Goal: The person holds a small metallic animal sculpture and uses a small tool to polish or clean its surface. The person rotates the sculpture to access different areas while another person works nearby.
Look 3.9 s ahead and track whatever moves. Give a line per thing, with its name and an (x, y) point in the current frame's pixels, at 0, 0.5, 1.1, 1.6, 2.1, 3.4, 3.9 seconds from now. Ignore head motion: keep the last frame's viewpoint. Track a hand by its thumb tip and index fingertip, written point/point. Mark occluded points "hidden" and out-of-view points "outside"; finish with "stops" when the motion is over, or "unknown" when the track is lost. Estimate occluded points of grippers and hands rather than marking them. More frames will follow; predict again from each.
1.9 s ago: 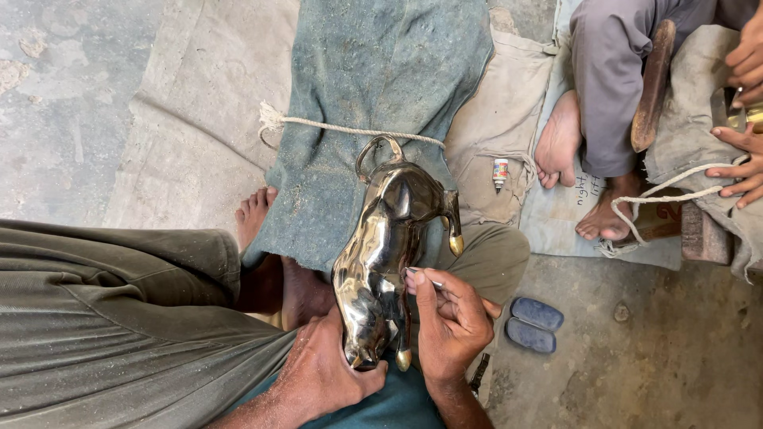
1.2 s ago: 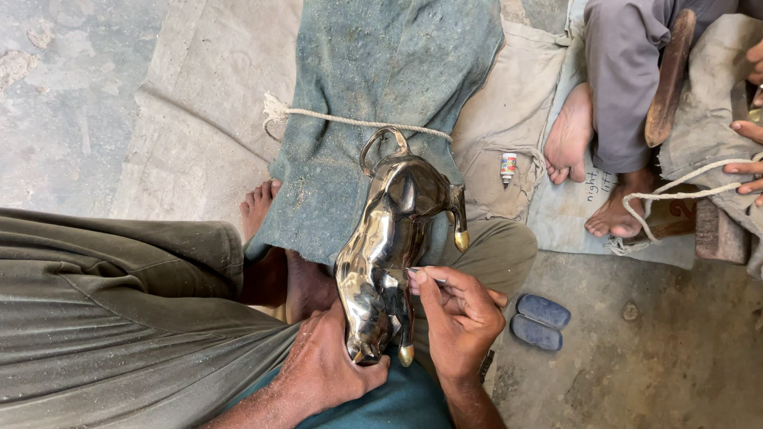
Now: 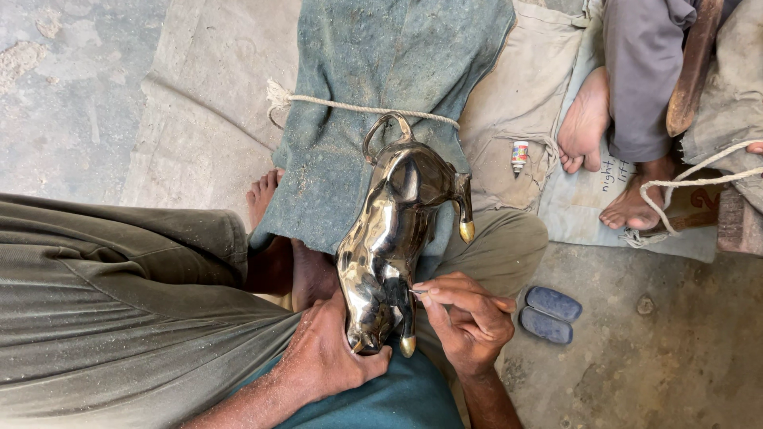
shiny metal bull sculpture: (391, 229) (397, 230) (397, 225) (395, 219) (395, 218) (403, 234) (435, 210)
thin scraping tool with wooden handle: (457, 298) (465, 331) (472, 272) (458, 263) (457, 263) (464, 356) (487, 303)
left hand: (385, 354)/(365, 305) (389, 360)/(370, 302) (389, 354)/(370, 293) (388, 346)/(369, 289) (384, 350)/(364, 287) (390, 374)/(367, 308) (349, 284)/(346, 231)
right hand: (425, 295)/(434, 290) (432, 325)/(442, 321) (444, 269)/(455, 256) (429, 248)/(438, 236) (427, 255)/(433, 242) (428, 339)/(434, 334) (448, 296)/(464, 285)

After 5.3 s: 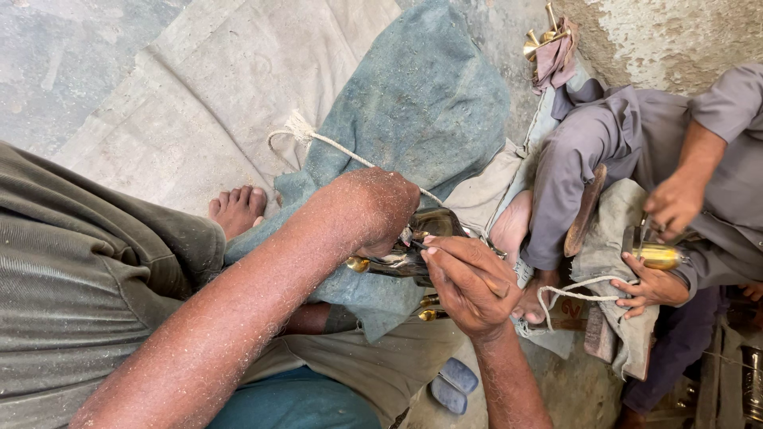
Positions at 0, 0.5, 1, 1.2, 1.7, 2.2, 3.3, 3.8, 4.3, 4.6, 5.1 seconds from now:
shiny metal bull sculpture: (420, 236) (418, 239) (419, 241) (419, 243) (422, 243) (422, 252) (427, 253) (432, 252) stops
thin scraping tool with wooden handle: (458, 266) (456, 273) (462, 280) (462, 277) (464, 276) (464, 298) (462, 350) (467, 343) (467, 341) (471, 348) (468, 355)
left hand: (359, 245)/(378, 226) (354, 247)/(374, 231) (351, 251)/(371, 235) (350, 251)/(371, 235) (354, 252)/(376, 234) (352, 260)/(374, 243) (376, 346)/(359, 240) (386, 354)/(366, 242) stops
right hand: (425, 252)/(432, 247) (430, 259)/(433, 256) (430, 263)/(439, 261) (434, 263)/(442, 258) (434, 262)/(442, 259) (436, 280)/(440, 278) (423, 330)/(439, 325) (430, 325)/(440, 317) (430, 324)/(439, 317) (433, 331)/(442, 328) (430, 336)/(442, 331)

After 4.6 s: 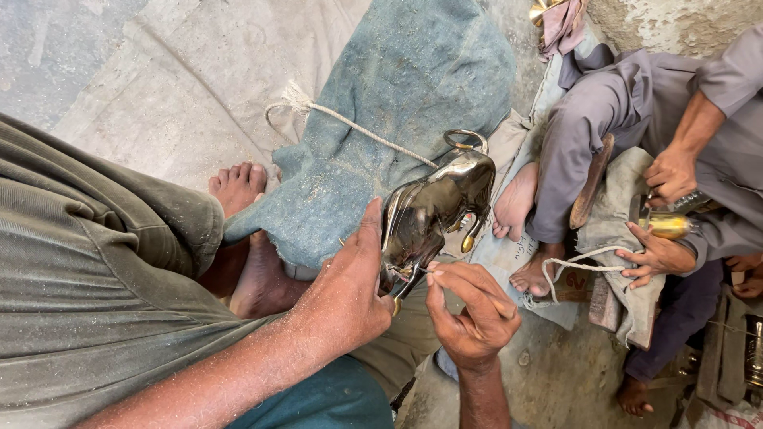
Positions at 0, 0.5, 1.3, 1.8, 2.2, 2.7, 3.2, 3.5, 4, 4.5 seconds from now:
thin scraping tool with wooden handle: (465, 291) (462, 298) (455, 311) (451, 318) (464, 297) (463, 286) (467, 284) (466, 294) stops
right hand: (430, 278)/(438, 272) (428, 283)/(438, 276) (423, 292)/(433, 292) (417, 299)/(428, 302) (430, 281)/(442, 280) (433, 267)/(441, 262) (432, 270)/(441, 266) (433, 274)/(445, 272) stops

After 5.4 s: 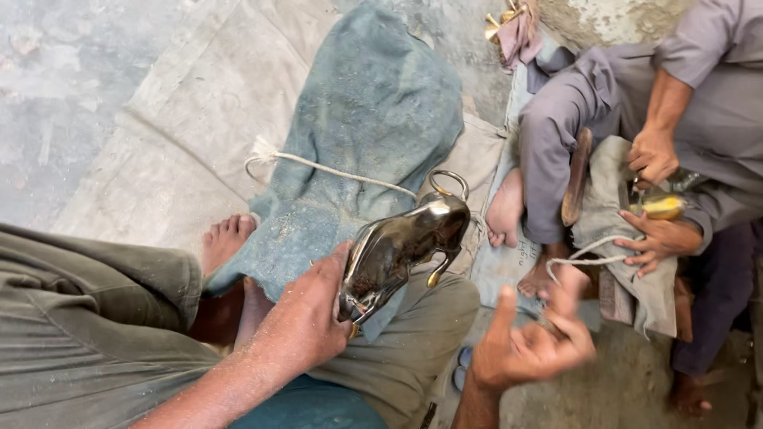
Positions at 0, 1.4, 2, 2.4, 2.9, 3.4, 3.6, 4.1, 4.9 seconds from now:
shiny metal bull sculpture: (396, 244) (403, 223) (411, 207) (407, 203) (393, 225) (393, 233) (402, 239) (413, 240) (415, 245)
thin scraping tool with wooden handle: (546, 322) (520, 280) (492, 278) (461, 314) (451, 333) (473, 286) (475, 285) (481, 296) (480, 301)
left hand: (349, 325)/(346, 235) (306, 185)/(387, 154) (345, 140)/(396, 128) (363, 137)/(396, 34) (413, 160)/(394, 132) (406, 159)/(393, 144) (422, 168)/(405, 152) (441, 173)/(423, 157) (439, 175)/(418, 154)
right hand: (502, 281)/(548, 302) (515, 268)/(511, 263) (467, 251)/(482, 262) (445, 288)/(463, 295) (431, 314)/(454, 311) (454, 286)/(464, 272) (443, 283)/(460, 274) (452, 282)/(466, 277) (449, 287)/(460, 280)

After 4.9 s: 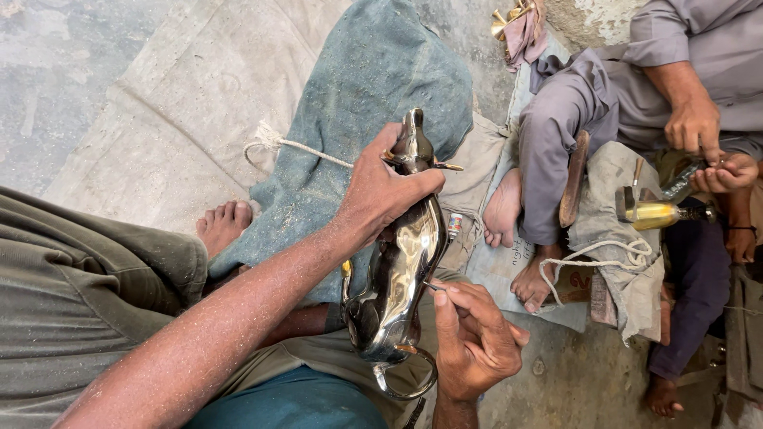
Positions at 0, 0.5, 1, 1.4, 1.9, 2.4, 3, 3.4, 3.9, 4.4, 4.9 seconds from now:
shiny metal bull sculpture: (408, 248) (403, 247) (408, 245) (409, 250) (407, 252) (407, 249) (368, 234) (371, 237) (370, 238) (369, 238) (363, 237)
thin scraping tool with wooden handle: (471, 309) (462, 321) (476, 306) (475, 303) (470, 310) (456, 341) (431, 284) (434, 288) (434, 295) (425, 308) (417, 317)
left hand: (436, 178)/(416, 156) (431, 176)/(412, 156) (438, 174)/(408, 153) (443, 178)/(411, 149) (441, 181)/(410, 147) (440, 181)/(406, 151) (397, 168)/(389, 153) (401, 169)/(391, 155) (400, 171)/(390, 154) (396, 172)/(388, 156) (391, 172)/(383, 157)
right hand: (440, 293)/(452, 287) (431, 308)/(442, 303) (448, 291)/(460, 284) (443, 283)/(458, 277) (437, 287)/(451, 281) (422, 324)/(430, 319) (410, 273)/(423, 269) (409, 271)/(423, 266) (407, 279)/(417, 278) (400, 294)/(411, 285) (390, 306)/(399, 304)

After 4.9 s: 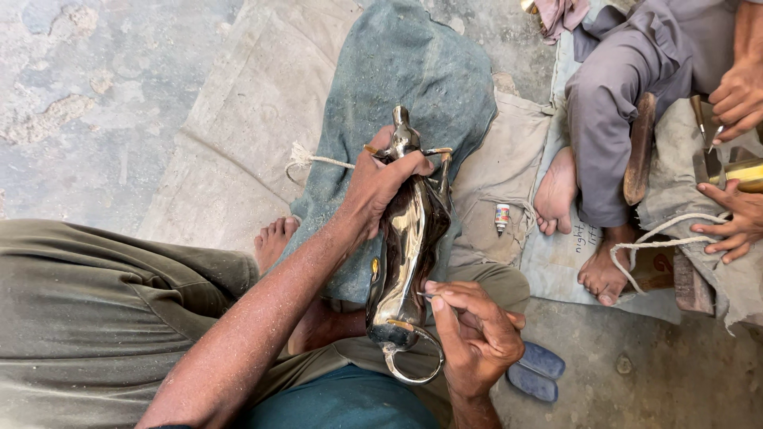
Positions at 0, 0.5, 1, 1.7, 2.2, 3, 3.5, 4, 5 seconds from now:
shiny metal bull sculpture: (405, 232) (409, 259) (407, 238) (398, 237) (412, 205) (423, 219) (426, 220) stops
thin scraping tool with wooden handle: (466, 306) (476, 290) (478, 273) (464, 301) (513, 322) (497, 258) (485, 264) (484, 259) (485, 266)
left hand: (425, 165)/(416, 152) (461, 221)/(495, 177) (414, 204)/(415, 193) (379, 280)/(311, 200) (402, 177)/(406, 122) (437, 175)/(401, 149) (440, 176)/(402, 147) (440, 174)/(400, 146) (441, 173)/(407, 159)
right hand: (437, 297)/(446, 294) (457, 278)/(481, 279) (463, 272)/(466, 264) (449, 284)/(459, 279) (465, 302)/(494, 281) (469, 257)/(484, 244) (458, 253)/(471, 245) (461, 243)/(471, 237) (458, 250)/(466, 243)

